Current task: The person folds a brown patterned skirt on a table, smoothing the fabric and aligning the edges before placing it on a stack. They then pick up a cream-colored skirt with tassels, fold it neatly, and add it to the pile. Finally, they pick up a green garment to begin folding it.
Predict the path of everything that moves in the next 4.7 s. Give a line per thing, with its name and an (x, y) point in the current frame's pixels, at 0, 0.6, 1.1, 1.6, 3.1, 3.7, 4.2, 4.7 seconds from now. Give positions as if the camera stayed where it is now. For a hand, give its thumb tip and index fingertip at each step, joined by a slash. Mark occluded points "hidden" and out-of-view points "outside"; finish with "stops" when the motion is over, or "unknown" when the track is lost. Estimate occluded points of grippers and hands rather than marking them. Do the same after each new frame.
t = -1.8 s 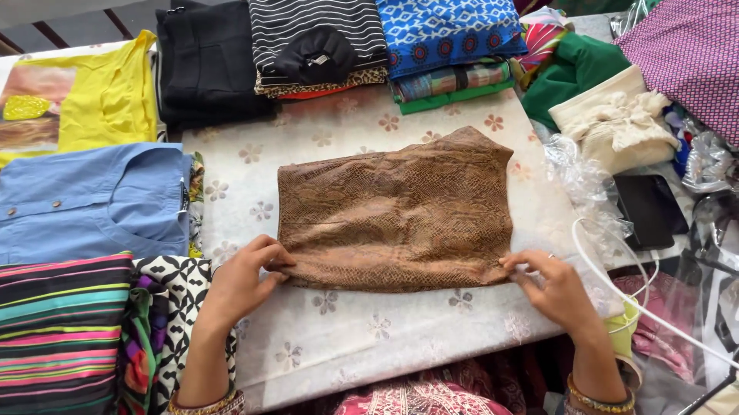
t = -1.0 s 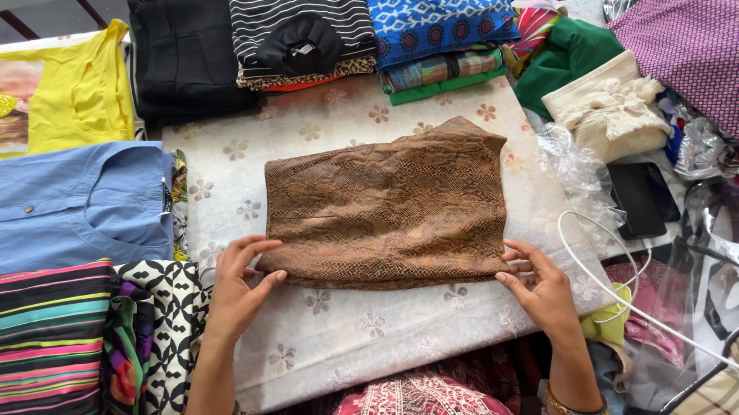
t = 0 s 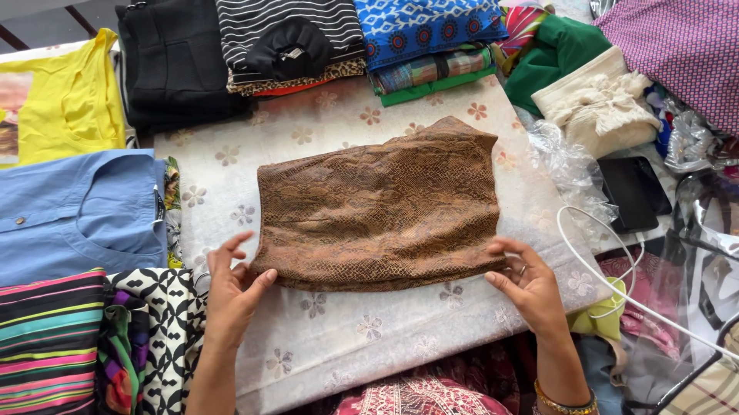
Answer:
left hand: (276, 274)/(256, 237) (271, 273)/(255, 236) (280, 280)/(273, 244) (281, 279)/(276, 248) (296, 299)/(292, 247) stops
right hand: (486, 278)/(491, 242) (497, 275)/(532, 227) (497, 275)/(519, 229) (496, 276)/(510, 232) (495, 265)/(520, 227) (483, 276)/(493, 237) (498, 261)/(506, 230) (497, 243)/(512, 203)

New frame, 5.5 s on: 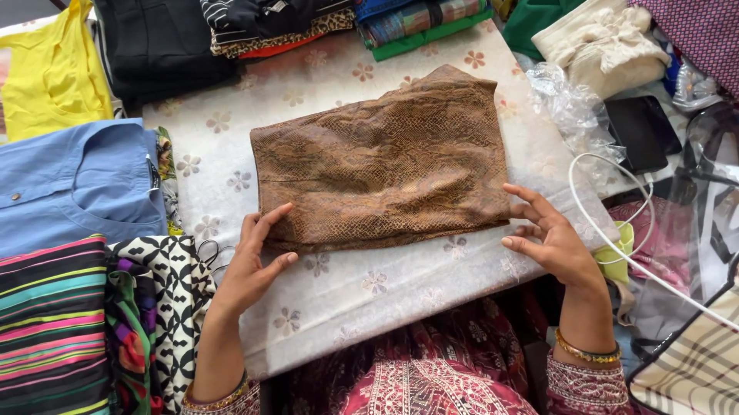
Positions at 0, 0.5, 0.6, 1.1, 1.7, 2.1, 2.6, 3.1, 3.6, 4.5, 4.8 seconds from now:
brown snakeskin-patterned skirt: (381, 168) (381, 168) (381, 168) (393, 165) (445, 230) (391, 149) (380, 132) (366, 129) stops
left hand: (298, 258)/(288, 205) (296, 259)/(288, 207) (296, 259)/(288, 208) (292, 263)/(293, 207) (204, 237)/(208, 205) (251, 121)/(247, 92) (265, 117)/(240, 85) (432, 159)/(449, 144) (441, 164)/(460, 138) (432, 167)/(445, 138) (464, 209)/(466, 185)
right hand: (502, 246)/(505, 191) (505, 241)/(511, 190) (505, 243)/(509, 193) (503, 215)/(504, 188) (692, 99)/(699, 91) (469, 58)/(474, 42) (453, 78)/(460, 43) (475, 208)/(472, 175) (503, 177)/(482, 171) (474, 215)/(480, 189) (499, 191)/(497, 180)

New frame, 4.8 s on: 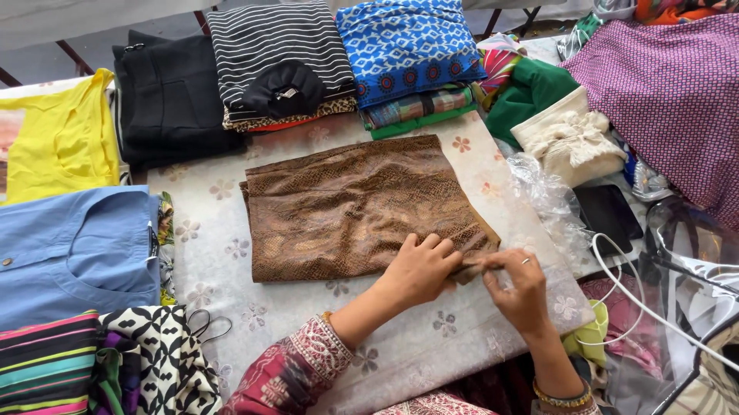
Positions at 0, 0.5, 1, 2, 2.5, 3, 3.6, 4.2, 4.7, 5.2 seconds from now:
left hand: (452, 286)/(453, 263) (439, 232)/(434, 203) (438, 239)/(443, 218) (411, 145)/(403, 133) (400, 147)/(414, 130) (429, 301)/(460, 265) (330, 276)/(343, 252) (334, 272)/(338, 252) (269, 230)/(268, 215) (262, 191)/(249, 176)
right hand: (484, 270)/(483, 260) (466, 247)/(465, 218) (456, 264)/(461, 233) (467, 282)/(471, 255) (482, 274)/(469, 257) (489, 268)/(483, 258) (458, 208)/(457, 190) (460, 223)/(453, 214) (422, 269)/(410, 228) (427, 255)/(420, 212)

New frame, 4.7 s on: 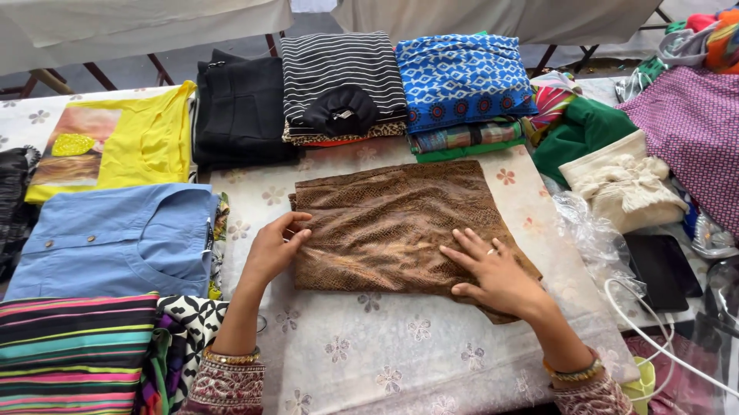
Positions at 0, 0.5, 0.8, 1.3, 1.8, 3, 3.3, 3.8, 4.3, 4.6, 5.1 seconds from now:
left hand: (311, 235)/(311, 220) (309, 198)/(299, 183) (314, 192)/(303, 184) (310, 195)/(291, 173) (312, 219)/(277, 180) (452, 306)/(476, 264) (447, 304)/(469, 267) (445, 305)/(469, 278) (456, 317)/(472, 307) (482, 247)/(502, 237) (486, 235)/(488, 227)
right hand: (455, 291)/(446, 248) (461, 278)/(458, 234) (461, 275)/(457, 234) (461, 278)/(457, 235) (461, 275)/(458, 235) (514, 242)/(502, 229) (504, 228)/(497, 218) (525, 216)/(524, 211) (508, 235)/(506, 218) stops

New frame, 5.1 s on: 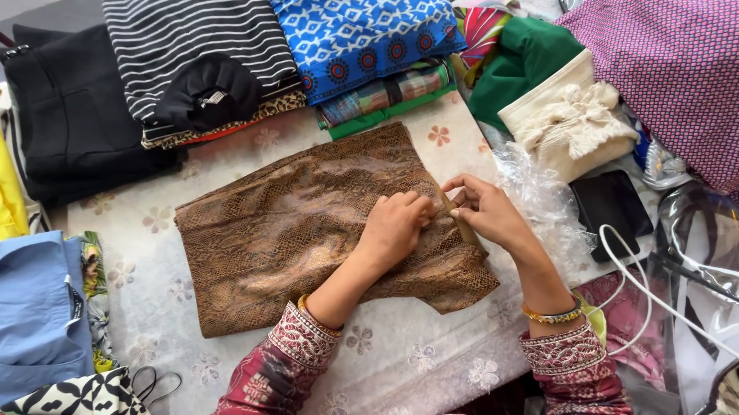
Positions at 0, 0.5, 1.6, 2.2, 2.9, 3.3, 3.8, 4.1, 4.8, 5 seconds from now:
brown snakeskin-patterned skirt: (328, 233) (324, 228) (321, 235) (324, 232) (328, 237) (316, 237) (311, 250) (314, 249) (317, 247) (317, 244)
left hand: (426, 221)/(428, 212) (422, 212)/(419, 216) (411, 233)/(413, 231) (421, 238)/(427, 214) (456, 315)/(463, 283) (386, 208)/(386, 199) (369, 218)/(366, 197) (366, 233)/(395, 198) (418, 263)/(420, 246) (424, 286)/(420, 243)
right hand: (454, 213)/(443, 192) (442, 216)/(436, 196) (446, 218)/(437, 197) (460, 207)/(440, 196) (478, 190)/(467, 181) (474, 189)/(466, 184) (401, 270)/(396, 248) (425, 245)/(413, 223) (462, 234)/(448, 232) (434, 246)/(424, 235)

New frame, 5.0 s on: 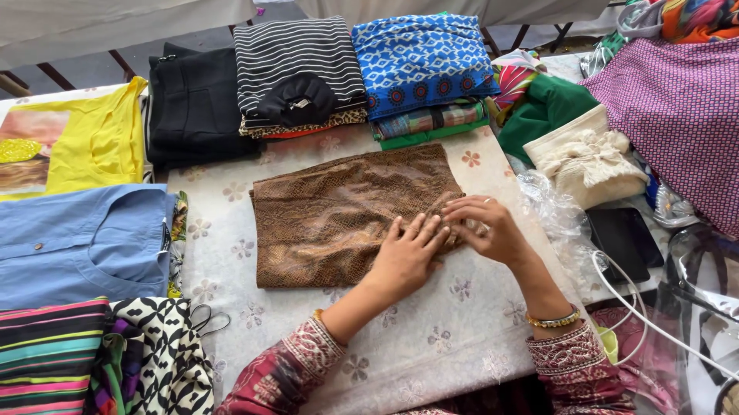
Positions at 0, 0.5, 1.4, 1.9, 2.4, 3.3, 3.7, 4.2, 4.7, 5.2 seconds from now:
brown snakeskin-patterned skirt: (358, 217) (363, 215) (366, 211) (409, 202) (423, 204) (417, 209) (407, 210) (369, 238) stops
left hand: (442, 262)/(442, 227) (274, 238)/(242, 207) (279, 233)/(257, 208) (455, 199)/(441, 156) (443, 198)/(441, 168) (432, 164)/(410, 150) (401, 166)/(391, 145) (310, 207)/(289, 175) (321, 216)/(323, 204) (327, 244)/(330, 202)
right hand: (453, 229)/(446, 218) (423, 239)/(405, 216) (420, 243)/(409, 211) (473, 188)/(460, 181) (471, 209)/(472, 182) (455, 230)/(464, 186) (466, 218)/(461, 192) (403, 192)/(405, 169) (414, 232)/(415, 176) (412, 252)/(401, 209)

